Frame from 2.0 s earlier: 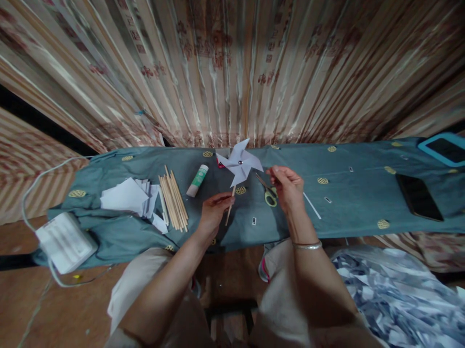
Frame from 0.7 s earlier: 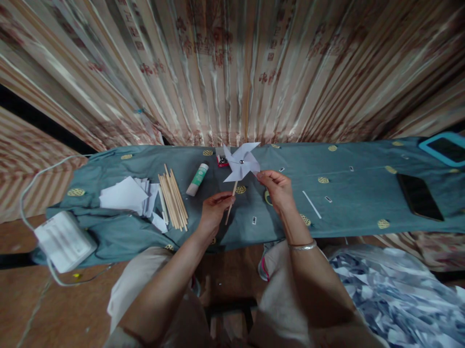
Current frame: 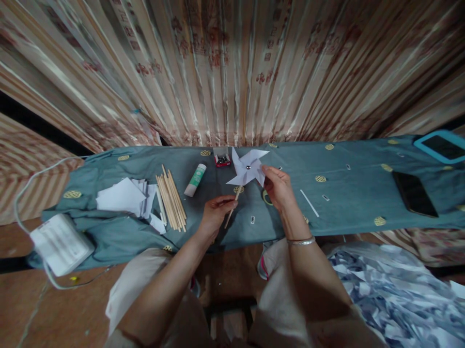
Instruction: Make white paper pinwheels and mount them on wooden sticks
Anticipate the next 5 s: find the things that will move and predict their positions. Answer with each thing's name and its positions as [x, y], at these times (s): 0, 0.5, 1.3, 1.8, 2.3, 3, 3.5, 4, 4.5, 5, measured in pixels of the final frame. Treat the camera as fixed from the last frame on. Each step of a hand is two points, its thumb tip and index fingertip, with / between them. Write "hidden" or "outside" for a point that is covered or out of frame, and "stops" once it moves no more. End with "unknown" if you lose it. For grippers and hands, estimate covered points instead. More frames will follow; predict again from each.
white paper pinwheel on a wooden stick: [248, 168] [246, 167] [243, 165] [242, 164] [239, 163] [242, 165] [239, 163] stops
right hand: [261, 168]/[262, 177] [258, 170]/[259, 177] [250, 175]/[250, 180] [246, 177]/[246, 181] [261, 167]/[256, 174] [257, 170]/[260, 179] [251, 174]/[253, 179] [247, 177]/[249, 180] [242, 179]/[244, 185] [238, 181]/[239, 187]

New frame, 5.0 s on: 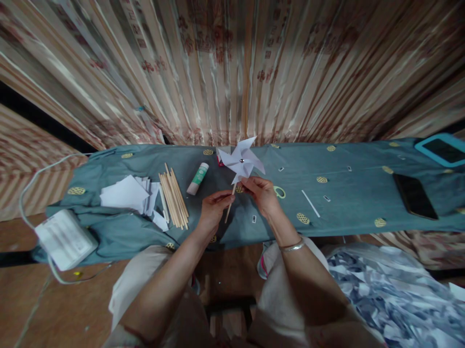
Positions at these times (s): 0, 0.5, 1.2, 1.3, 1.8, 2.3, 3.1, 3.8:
white paper pinwheel on a wooden stick: [241, 161] [239, 161] [253, 173] [253, 173] [253, 173] [253, 173] [247, 169] [243, 167]
left hand: [237, 197]/[234, 194] [236, 197]/[231, 195] [241, 205]/[237, 202] [241, 205]/[237, 202] [241, 205]/[236, 202] [241, 204]/[236, 201] [238, 202]/[235, 198] [237, 201]/[233, 197]
right hand: [241, 179]/[241, 186] [271, 164]/[260, 174] [273, 166]/[266, 175] [270, 168]/[266, 175] [267, 169]/[266, 177] [265, 170]/[265, 176] [257, 174]/[257, 182] [251, 176]/[252, 185]

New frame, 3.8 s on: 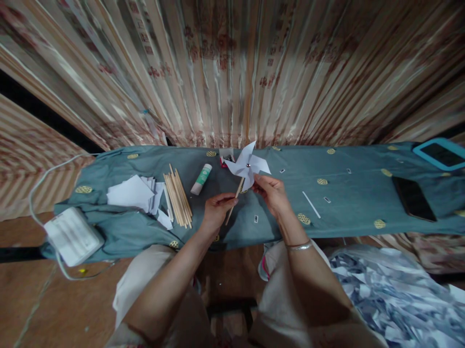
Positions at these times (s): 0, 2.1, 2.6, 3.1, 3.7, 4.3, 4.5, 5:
white paper pinwheel on a wooden stick: [248, 166] [341, 153] stops
left hand: [240, 200]/[236, 196] [236, 213]/[235, 213] unknown
right hand: [254, 176]/[254, 185] [348, 173]/[358, 182] [259, 197]/[257, 190] [251, 197]/[250, 186] [252, 197]/[252, 185] stops

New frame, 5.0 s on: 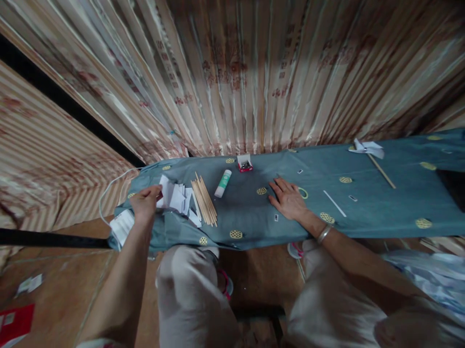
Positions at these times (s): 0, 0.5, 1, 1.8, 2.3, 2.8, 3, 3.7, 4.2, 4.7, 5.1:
white paper square: [164, 191] [255, 203] [254, 205] [254, 206] [254, 207] [255, 207] [255, 205] [253, 206] stops
left hand: [160, 186]/[160, 189] [263, 218]/[264, 220] [261, 231]/[267, 226] [257, 232]/[265, 228] [256, 232]/[267, 228] [251, 221]/[253, 217] [250, 219]/[253, 216] [246, 221]/[250, 206] [261, 244]/[262, 221] [260, 241]/[262, 220] [258, 240]/[261, 219]
right hand: [270, 196]/[270, 184] [278, 191]/[273, 184] [266, 220]/[262, 197] [270, 204]/[265, 190] [276, 193]/[270, 187] [270, 221]/[255, 208] [271, 226]/[256, 207] [260, 207]/[259, 209] [257, 205]/[255, 207] stops

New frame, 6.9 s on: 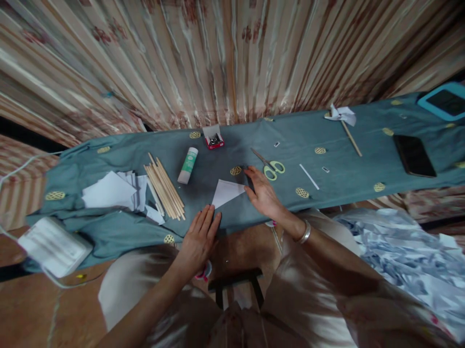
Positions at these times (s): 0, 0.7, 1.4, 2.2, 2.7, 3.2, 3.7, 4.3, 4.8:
white paper square: [227, 192] [224, 193] [228, 195] [229, 210] [230, 201] [230, 205] [230, 205] [230, 204] [232, 201]
left hand: [217, 232]/[224, 213] [209, 225]/[202, 205] [217, 194]/[211, 173] [219, 216]/[224, 209] [220, 214]/[224, 211] [222, 213]/[224, 213] [220, 211]/[221, 205] [219, 208]/[220, 203] [229, 220]/[235, 206]
right hand: [245, 188]/[242, 171] [234, 193]/[230, 187] [244, 193]/[235, 195] [242, 213]/[233, 211] [244, 210]/[238, 211] [243, 206]/[241, 210] [241, 203]/[242, 207] [240, 203]/[241, 203] [241, 204]/[240, 202]

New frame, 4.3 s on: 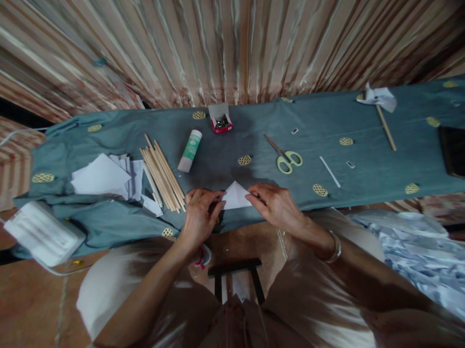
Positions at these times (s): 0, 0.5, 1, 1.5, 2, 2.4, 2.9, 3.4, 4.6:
white paper square: [235, 197] [238, 194] [235, 193] [236, 192] [236, 193] [237, 194] [236, 196] [235, 197] [229, 169]
left hand: [224, 201]/[224, 195] [234, 216]/[242, 201] [243, 230]/[246, 206] [243, 230]/[246, 204] [241, 227]/[246, 204] [238, 225]/[245, 203] [225, 230]/[230, 207] [216, 234]/[215, 213] [228, 175]/[234, 185]
right hand: [247, 197]/[248, 197] [249, 198]/[247, 196] [249, 195]/[247, 195] [249, 195]/[246, 194] [247, 196]/[246, 193] [245, 200]/[245, 187] [256, 201]/[249, 187] [274, 199]/[258, 185] [257, 176]/[246, 176]

